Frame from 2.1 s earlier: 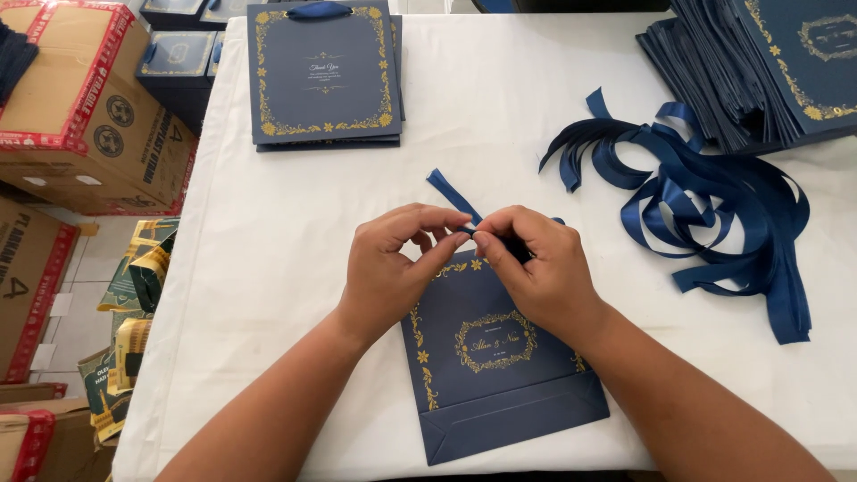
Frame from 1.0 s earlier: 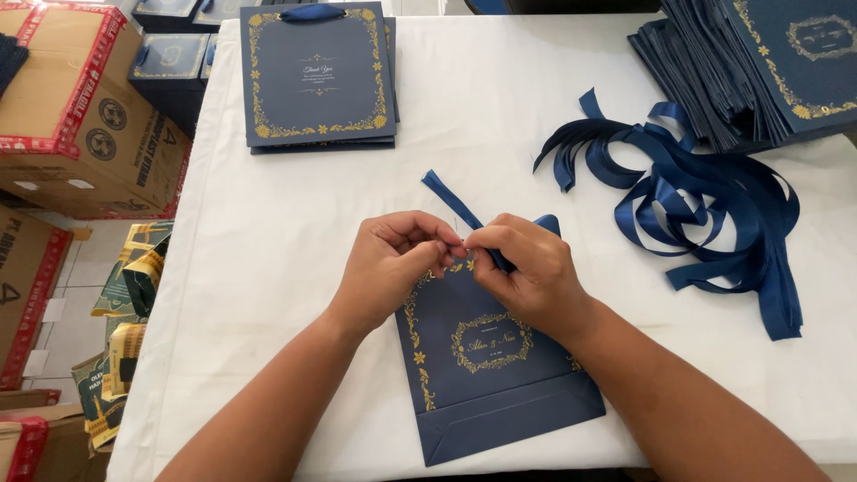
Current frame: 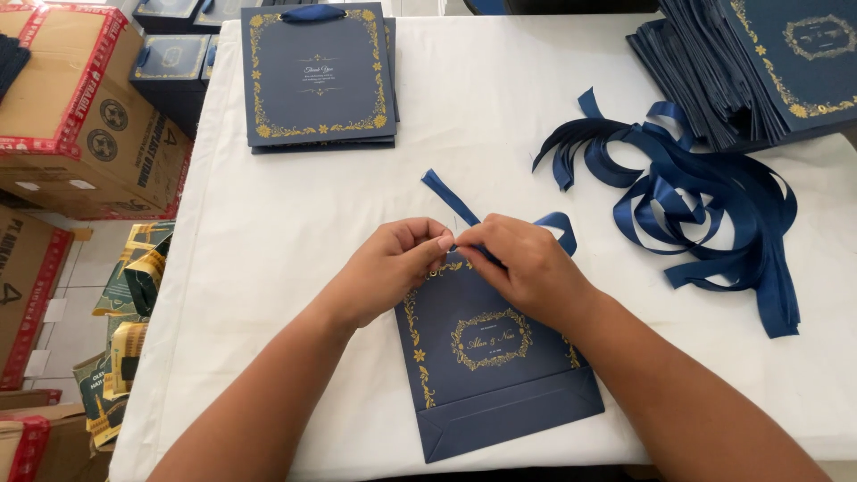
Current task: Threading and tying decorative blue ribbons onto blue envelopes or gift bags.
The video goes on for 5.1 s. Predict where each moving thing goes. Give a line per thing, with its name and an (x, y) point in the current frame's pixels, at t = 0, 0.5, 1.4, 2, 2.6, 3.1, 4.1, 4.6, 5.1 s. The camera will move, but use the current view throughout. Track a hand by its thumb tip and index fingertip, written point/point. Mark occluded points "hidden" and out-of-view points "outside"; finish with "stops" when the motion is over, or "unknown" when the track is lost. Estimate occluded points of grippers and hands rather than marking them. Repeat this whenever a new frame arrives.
navy gift bag with gold floral border: (491, 341) (491, 343) (489, 342) (483, 338) (479, 346) (447, 383) stops
blue satin ribbon: (493, 254) (502, 250) (517, 244) (520, 240) (461, 283) (462, 307) (461, 288) (452, 286) (443, 287)
left hand: (447, 238)/(456, 254) (428, 249)/(429, 238) (437, 260)/(431, 268) (432, 241)/(433, 259) (402, 238)/(410, 206) (389, 215)/(361, 242) (407, 228)/(392, 239) (418, 199)/(410, 208) (406, 172)/(407, 180)
right hand: (464, 244)/(459, 242) (473, 239)/(474, 239) (452, 272)/(465, 279) (451, 273)/(462, 273) (419, 317)/(438, 262) (496, 204)/(501, 206) (488, 197)/(505, 222) (475, 194)/(485, 206) (463, 194)/(476, 189)

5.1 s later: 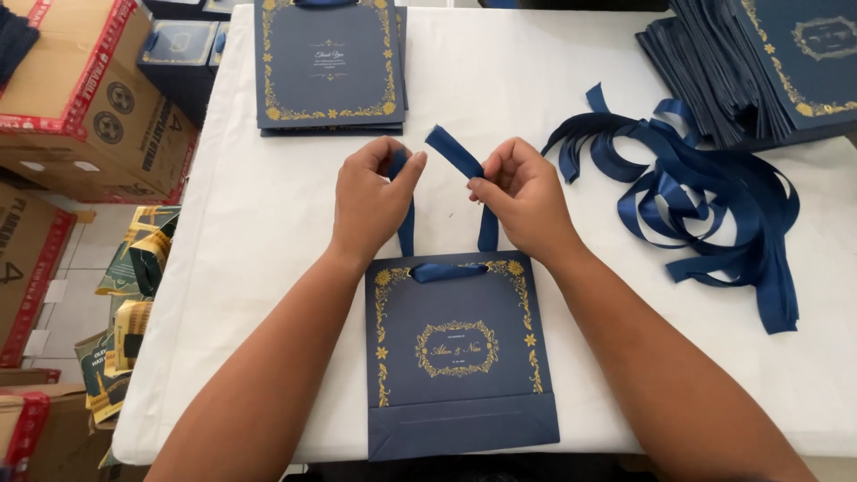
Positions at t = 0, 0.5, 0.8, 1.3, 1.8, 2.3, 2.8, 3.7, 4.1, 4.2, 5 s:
left hand: (416, 156)/(416, 164) (438, 184)/(422, 140) (420, 152)/(422, 146) (405, 160)/(424, 155) (413, 178)/(433, 188) (428, 222)/(447, 200) (431, 169)/(432, 160) (458, 184)/(465, 189) (440, 166)/(451, 170) (433, 160)/(444, 153) (452, 200)/(458, 186)
right hand: (471, 180)/(484, 176) (461, 177)/(466, 165) (469, 165)/(466, 167) (457, 176)/(452, 185) (447, 187)/(440, 196) (466, 167)/(459, 175) (471, 170)/(465, 172) (468, 165)/(465, 164) (465, 166)/(460, 172) (463, 167)/(458, 174) (440, 196)/(440, 203)

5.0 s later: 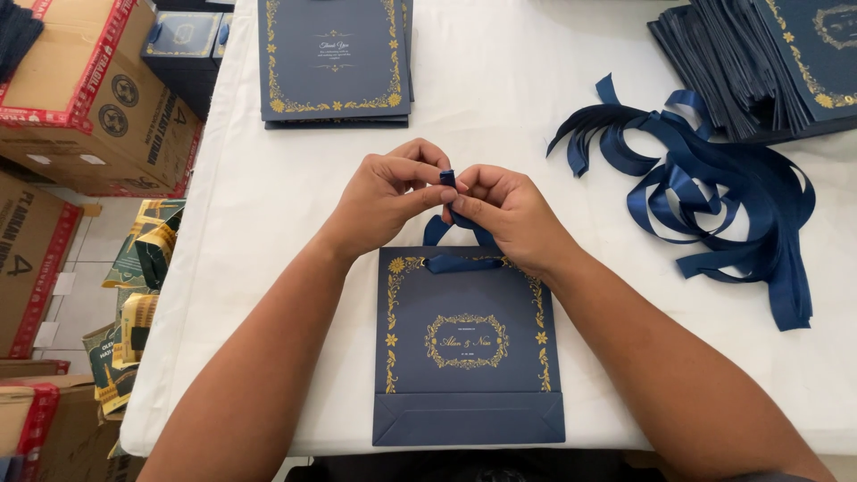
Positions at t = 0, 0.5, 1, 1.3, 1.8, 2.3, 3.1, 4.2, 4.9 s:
navy gift bag with gold floral border: (466, 341) (466, 341) (457, 327) (456, 315) (464, 289) (467, 288) (446, 292) (460, 288) (466, 290)
blue satin ribbon: (463, 262) (462, 240) (452, 217) (449, 212) (458, 190) (454, 203) (446, 201) (467, 195) (469, 195)
left hand: (460, 197)/(465, 182) (422, 143)/(429, 148) (403, 132)/(413, 135) (389, 123)/(399, 126) (410, 127)/(412, 136) (443, 205)/(435, 114) (440, 194)/(402, 78) (459, 192)/(443, 92) (466, 186)/(467, 175)
right hand: (447, 192)/(447, 199) (447, 207)/(443, 204) (445, 206)/(456, 186) (445, 211)/(451, 196) (469, 178)/(457, 187) (456, 193)/(452, 201) (452, 204)/(453, 213) (472, 185)/(458, 164) (478, 182)/(477, 176)

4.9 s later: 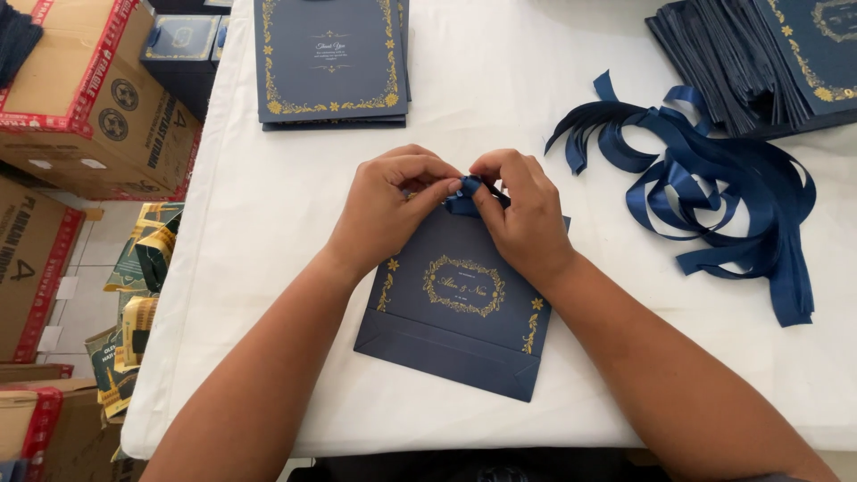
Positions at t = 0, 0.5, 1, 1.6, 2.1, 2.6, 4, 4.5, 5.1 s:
navy gift bag with gold floral border: (463, 288) (460, 295) (460, 296) (462, 299) (469, 307) (474, 308) (471, 315) (470, 314) (476, 306)
blue satin ribbon: (466, 193) (463, 192) (458, 189) (462, 190) (462, 191) (466, 196) (466, 224) (464, 228) (487, 197)
left hand: (463, 184)/(463, 173) (451, 174)/(456, 178) (444, 176)/(449, 180) (454, 182)/(456, 184) (452, 175)/(455, 179) (445, 172)/(449, 176) (450, 185)/(455, 173) (437, 193)/(443, 182) (468, 216)/(463, 194)
right hand: (474, 180)/(474, 174) (464, 182)/(476, 176) (467, 176)/(462, 170) (467, 185)/(465, 181) (468, 185)/(461, 183) (474, 174)/(466, 171) (464, 175)/(456, 188) (461, 176)/(458, 198) (528, 139)/(522, 150)

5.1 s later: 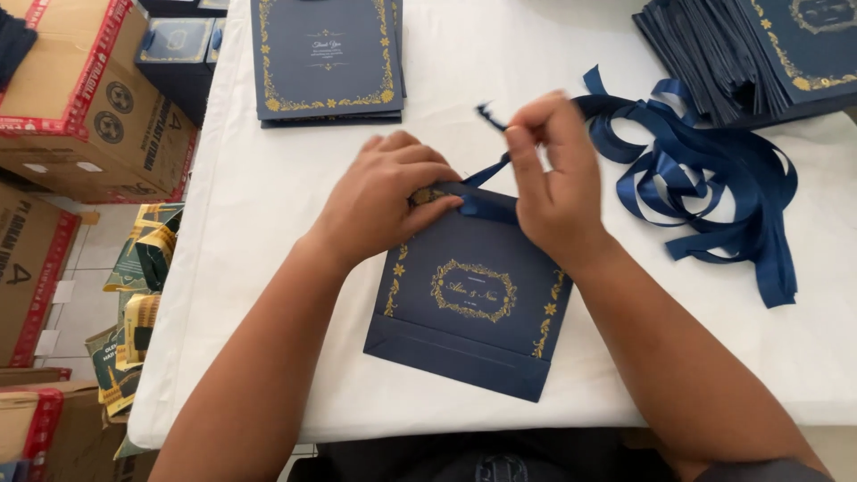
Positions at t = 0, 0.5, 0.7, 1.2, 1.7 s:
navy gift bag with gold floral border: (473, 292) (541, 415) (515, 422) (554, 461) (573, 320)
blue satin ribbon: (482, 185) (568, 411) (521, 428) (575, 431) (565, 296)
left hand: (464, 205)/(459, 184) outside/(488, 472) outside (489, 476)/(489, 462) (454, 280)/(449, 274)
right hand: (520, 128)/(515, 140) (595, 362)/(594, 341) outside/(531, 407) outside/(592, 398) outside/(838, 193)

